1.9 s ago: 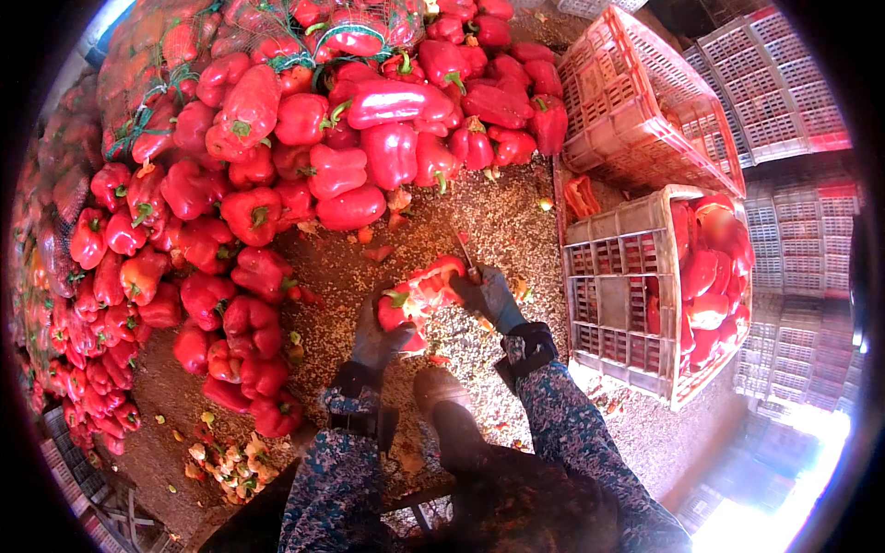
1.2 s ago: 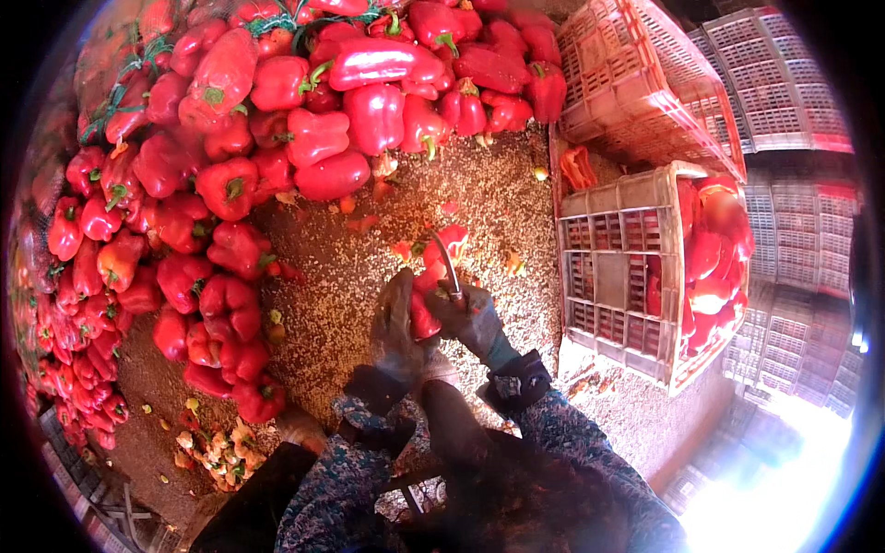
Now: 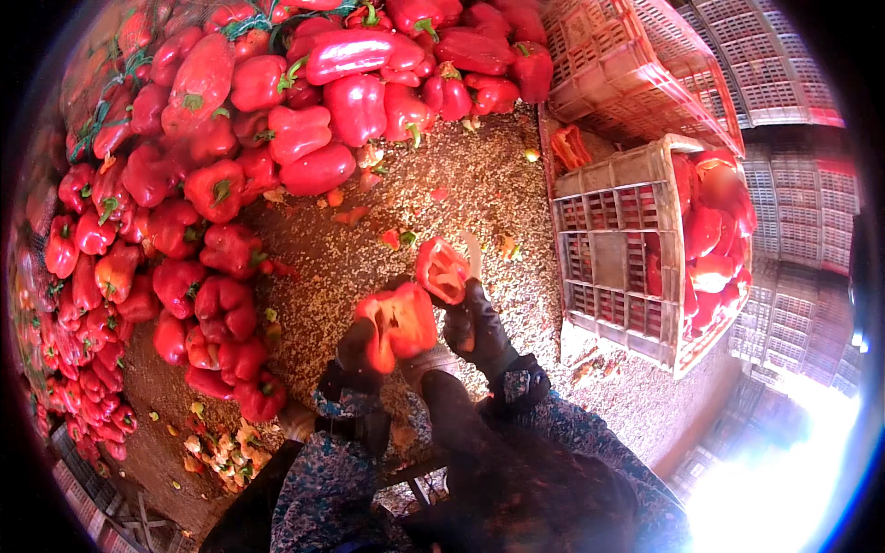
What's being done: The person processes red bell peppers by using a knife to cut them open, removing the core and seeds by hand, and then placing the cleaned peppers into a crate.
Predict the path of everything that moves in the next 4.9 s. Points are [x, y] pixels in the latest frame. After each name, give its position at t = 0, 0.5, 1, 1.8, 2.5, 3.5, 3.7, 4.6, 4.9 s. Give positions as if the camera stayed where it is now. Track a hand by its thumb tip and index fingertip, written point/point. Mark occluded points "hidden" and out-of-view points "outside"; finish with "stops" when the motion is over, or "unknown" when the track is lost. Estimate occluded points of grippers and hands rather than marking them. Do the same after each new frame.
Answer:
curved knife: [473, 263] [550, 299] [625, 229] [698, 147] [717, 149] [726, 180] [716, 207] [613, 299] [699, 299]
split red bell pepper: [396, 324] [383, 347] [404, 332] [399, 332] [405, 336] [400, 332] [400, 337] [545, 338] [781, 305]
red bell pepper half: [441, 270] [501, 307] [707, 197] [692, 165] [704, 171] hidden hidden hidden hidden
left hand: [370, 328]/[400, 295] [353, 341]/[390, 328] [373, 332]/[397, 305] [372, 331]/[379, 299] [379, 327]/[387, 297] [377, 331]/[386, 301] [378, 332]/[385, 303] [451, 339]/[468, 296] [391, 298]/[402, 273]
right hand: [474, 285]/[445, 292] [555, 339]/[539, 313] [717, 238]/[741, 210] [704, 173]/[713, 167] [717, 156]/[717, 143] [714, 199]/[705, 201] [695, 235]/[692, 221] [580, 363]/[550, 338] [759, 313]/[756, 308]

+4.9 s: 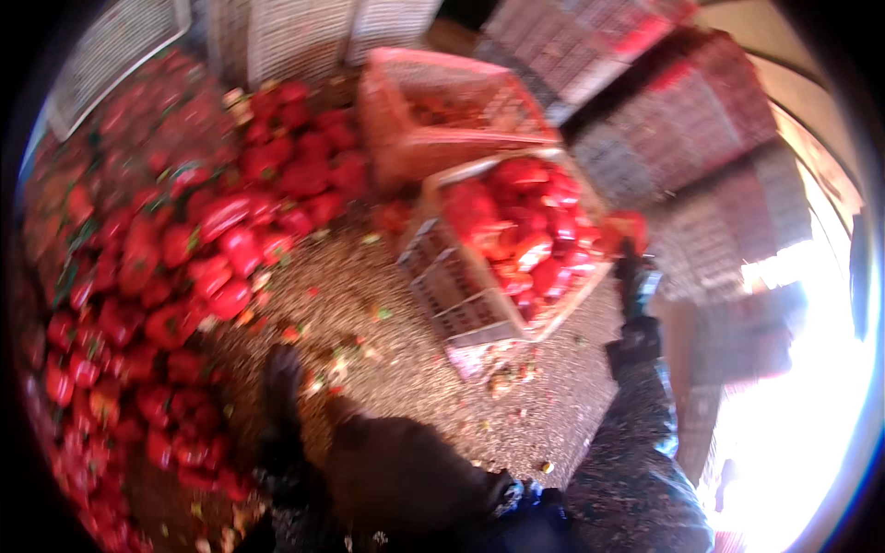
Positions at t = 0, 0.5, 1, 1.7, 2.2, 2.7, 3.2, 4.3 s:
curved knife: [495, 278] [594, 237] [325, 357] [263, 357] [258, 359] [260, 364] [270, 374] [299, 371]
red bell pepper with green stem: [192, 411] [192, 411] [209, 401] [235, 368] [241, 353] [241, 354] [239, 357] [257, 361]
left hand: [284, 373]/[287, 355] [235, 399]/[212, 391] [235, 407]/[206, 397] [241, 378]/[212, 371] [241, 357]/[223, 349] [231, 356]/[216, 352] [216, 362]/[217, 356] [236, 356]/[245, 355]
right hand: [604, 252]/[600, 251] [573, 259]/[572, 238] [332, 379]/[320, 356] [266, 372]/[271, 380] [263, 372]/[268, 380] [274, 380]/[275, 374] [286, 389]/[284, 377] [314, 387]/[318, 380]

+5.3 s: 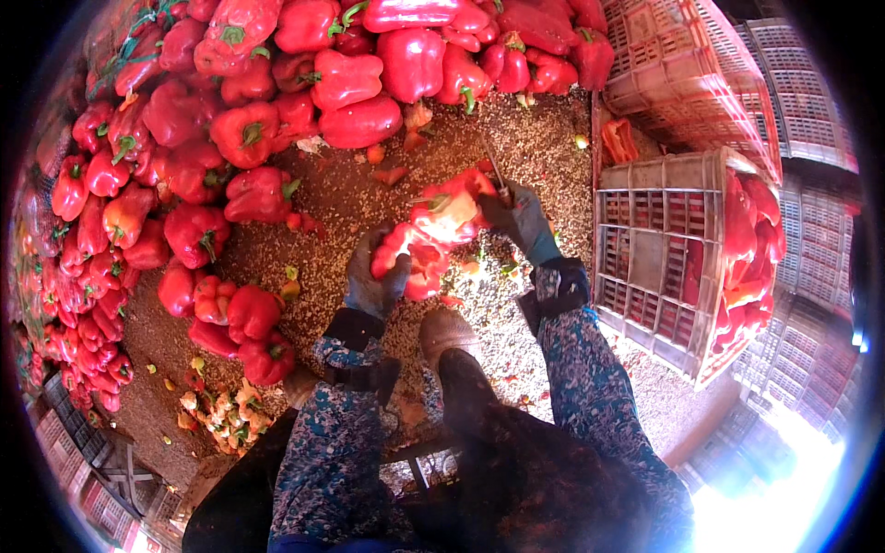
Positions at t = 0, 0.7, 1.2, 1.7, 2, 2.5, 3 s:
curved knife: [498, 177] [462, 195] [433, 260] [462, 237] [444, 257] [479, 227] [491, 293]
red bell pepper with green stem: [433, 235] [435, 240] [419, 289] [409, 232] [384, 230] [386, 258] [302, 193]
pale pepper core with stem: [451, 212] [446, 202] [418, 295] [438, 264] [424, 264] [553, 171] hidden
left hand: [410, 256]/[389, 225] [388, 217]/[407, 208] [396, 244]/[428, 226] [408, 232]/[381, 191] [374, 215]/[372, 191] [304, 239]/[346, 193] [315, 216]/[241, 199]
right hand: [476, 205]/[475, 186] [445, 218]/[448, 218] [438, 302]/[428, 285] [426, 284]/[422, 250] [416, 284]/[427, 232] [492, 262]/[470, 243] [473, 324]/[471, 293]

